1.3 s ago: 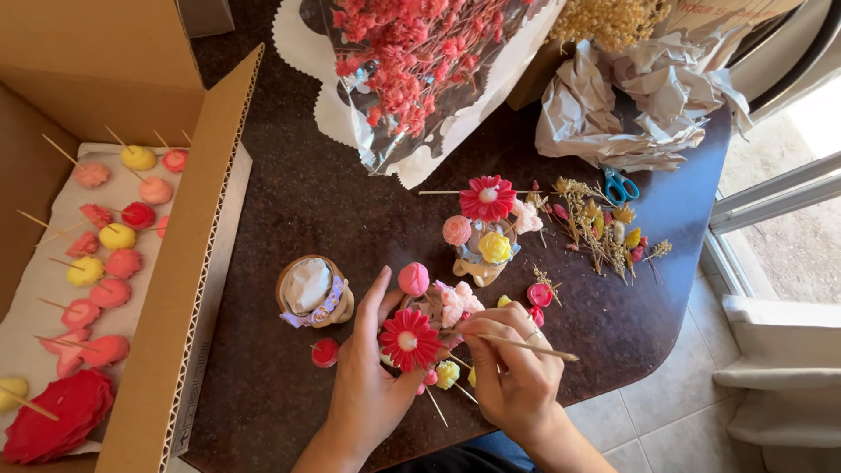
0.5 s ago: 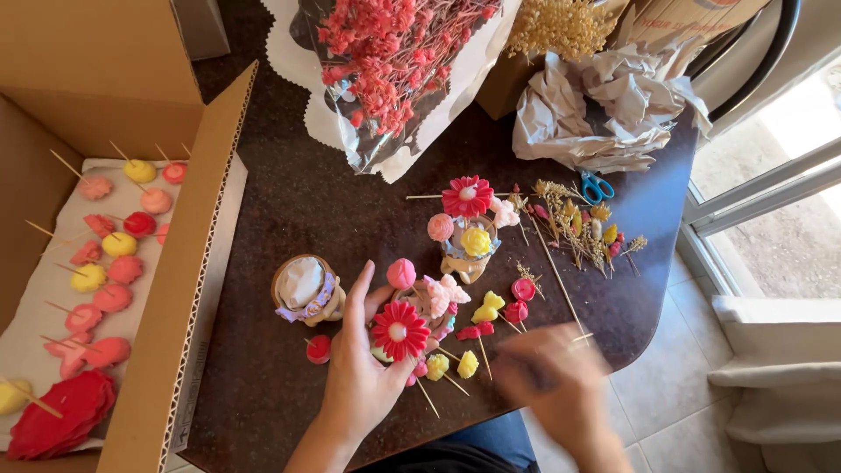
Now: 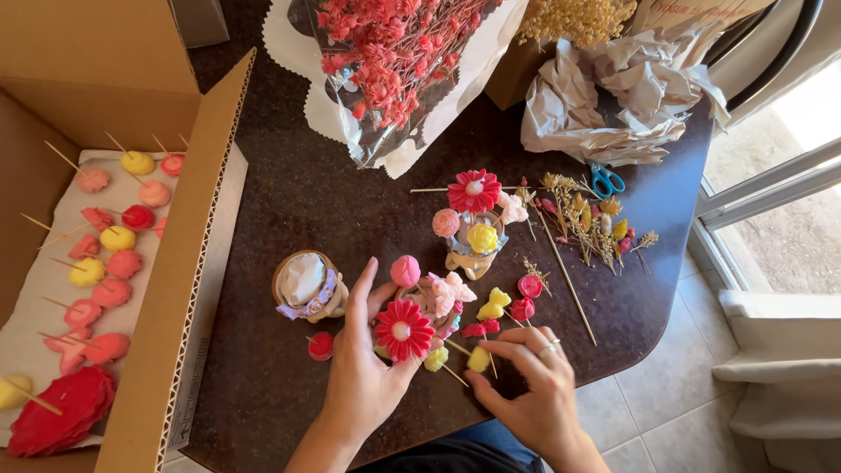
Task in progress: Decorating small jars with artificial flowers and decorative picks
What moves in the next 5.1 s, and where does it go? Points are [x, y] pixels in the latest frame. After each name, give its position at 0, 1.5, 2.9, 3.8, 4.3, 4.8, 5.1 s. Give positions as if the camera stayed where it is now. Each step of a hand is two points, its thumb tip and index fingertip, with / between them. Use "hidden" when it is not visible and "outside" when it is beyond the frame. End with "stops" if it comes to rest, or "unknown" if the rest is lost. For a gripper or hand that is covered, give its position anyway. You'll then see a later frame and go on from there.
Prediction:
yellow flower pick: [478, 359] [444, 321] [458, 354] stops
left hand: [431, 339]/[373, 261] [432, 341]/[374, 263] [456, 350]/[402, 269] [457, 385]/[409, 299] [485, 391]/[450, 295] [492, 418]/[475, 327] [320, 467]/[338, 453]
right hand: [470, 369]/[484, 348] [453, 346]/[459, 322] [465, 350]/[488, 289] [458, 376]/[477, 298] [479, 368]/[510, 289] [546, 368]/[594, 300] [573, 376]/[569, 367]

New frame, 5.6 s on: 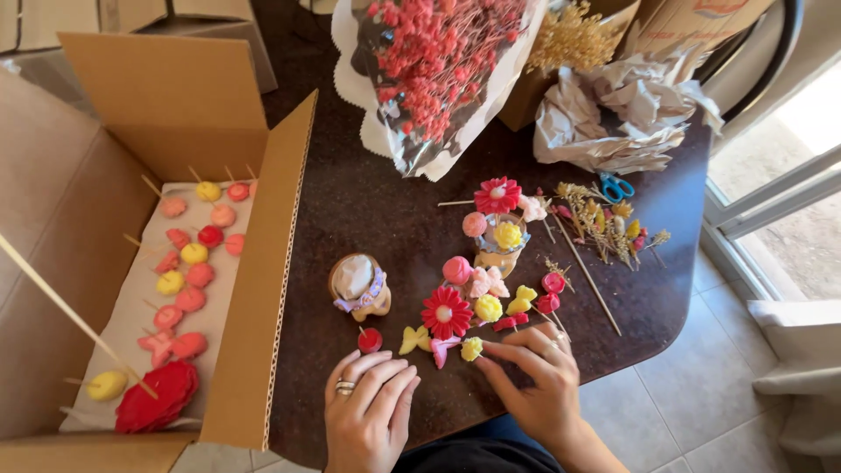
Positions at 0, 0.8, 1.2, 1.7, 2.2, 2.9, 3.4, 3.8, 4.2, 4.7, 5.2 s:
small jar with red daisy and pink butterfly: [463, 302] [463, 302] [463, 302] [463, 302] [463, 302] [463, 302] [447, 279] [435, 265] [425, 249] stops
small jar with lilac ribbon: [359, 285] [359, 285] [359, 285] [359, 285] [359, 285] [359, 285] [359, 285] [361, 289] [372, 295] [385, 299] [385, 299]
left hand: [414, 378]/[414, 371] [385, 369]/[388, 372] [409, 367]/[412, 371] [412, 364]/[414, 370] [415, 368]/[414, 370] [429, 390]/[428, 357] [442, 369]/[411, 315] [398, 315]/[323, 261] [400, 308]/[329, 255] [388, 352]/[326, 306] [354, 345]/[344, 333]
right hand: [478, 360]/[483, 349] [520, 343]/[518, 341] [522, 353]/[521, 352] [522, 347]/[518, 348] [506, 350]/[508, 354] [472, 329]/[515, 324] [448, 307]/[492, 298] [434, 294]/[475, 290] [465, 304]/[472, 302] [535, 351]/[534, 352] [523, 350]/[523, 357]

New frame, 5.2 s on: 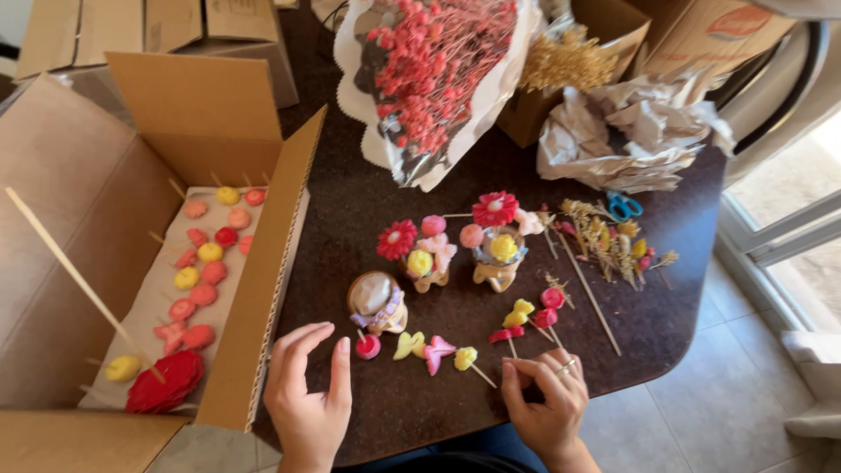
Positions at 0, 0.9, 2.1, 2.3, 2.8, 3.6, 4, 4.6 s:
small jar with lilac ribbon: [377, 302] [377, 302] [366, 304] [348, 324] [402, 368] [401, 364] [396, 368] [393, 367]
dark pink rosebud pick: [368, 347] [392, 372] hidden hidden [446, 341] stops
yellow butterfly pick: [410, 346] [410, 346] [415, 340] [432, 323] [450, 311] stops
pink butterfly pick: [438, 352] [438, 352] [442, 346] [456, 331] [474, 326] stops
left hand: [341, 343]/[332, 331] [404, 398]/[404, 398] [390, 327]/[352, 271] [378, 346]/[335, 289] [431, 397]/[391, 327] [428, 403]/[389, 328] [417, 394]/[390, 335] [413, 394]/[388, 333]
right hand: [507, 361]/[507, 367] [501, 358]/[502, 367] [407, 402]/[386, 371] [422, 377]/[404, 347] [550, 358]/[532, 339] [652, 320]/[663, 311] [441, 327]/[437, 330] [393, 338]/[394, 343]

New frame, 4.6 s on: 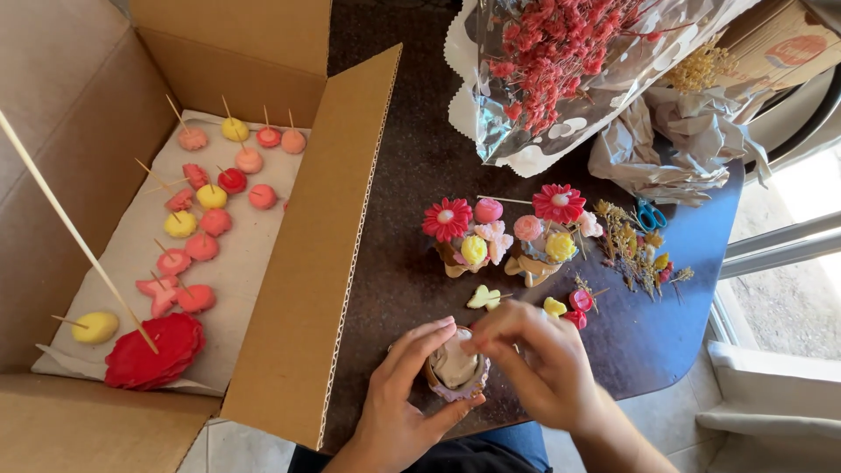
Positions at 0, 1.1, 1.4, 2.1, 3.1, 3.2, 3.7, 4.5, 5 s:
long wooden skewer: hidden [539, 428] [565, 423] [595, 328] [576, 316] [580, 323] [583, 332] [594, 323] [590, 328]
left hand: [480, 398]/[455, 328] [480, 397]/[457, 331] [480, 397]/[459, 332] [486, 398]/[470, 334] [474, 396]/[472, 333] [479, 386]/[476, 332] [465, 382]/[472, 337] [460, 377]/[473, 340] [471, 369]/[471, 333]
right hand: [486, 342]/[479, 346] [488, 381]/[482, 378] [549, 404]/[536, 397] [542, 342]/[536, 340] [526, 334]/[511, 339] [530, 338]/[515, 338] [534, 340]/[530, 340] [529, 339]/[526, 340] [552, 352]/[539, 354]

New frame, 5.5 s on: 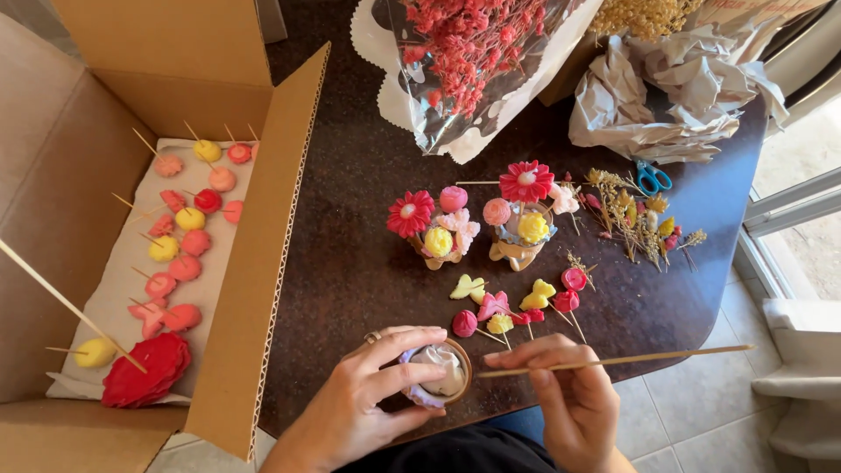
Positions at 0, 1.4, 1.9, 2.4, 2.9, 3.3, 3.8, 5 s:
long wooden skewer: [612, 360] [552, 319] [557, 343] [575, 324] [549, 295] [535, 294] [502, 313] [622, 269]
left hand: [444, 406]/[446, 371] [439, 392]/[451, 352] [440, 394]/[450, 357] [475, 399]/[431, 341] [449, 411]/[436, 341] [450, 409]/[435, 343] [447, 406]/[434, 343] [463, 399]/[433, 346]
right hand: [540, 373]/[531, 372] [484, 337]/[469, 343] [491, 349]/[487, 351] [517, 344]/[503, 339] [495, 328]/[487, 341] [483, 328]/[475, 337] [462, 342]/[463, 349] [639, 323]/[638, 322]

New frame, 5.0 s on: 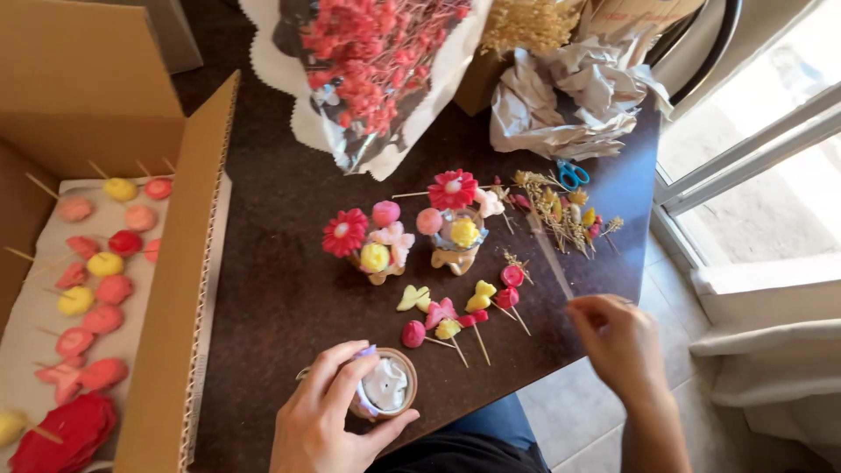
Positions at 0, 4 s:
small jar with lilac ribbon: [382, 384] [388, 400]
left hand: [415, 407]/[378, 359] [365, 444]/[344, 382]

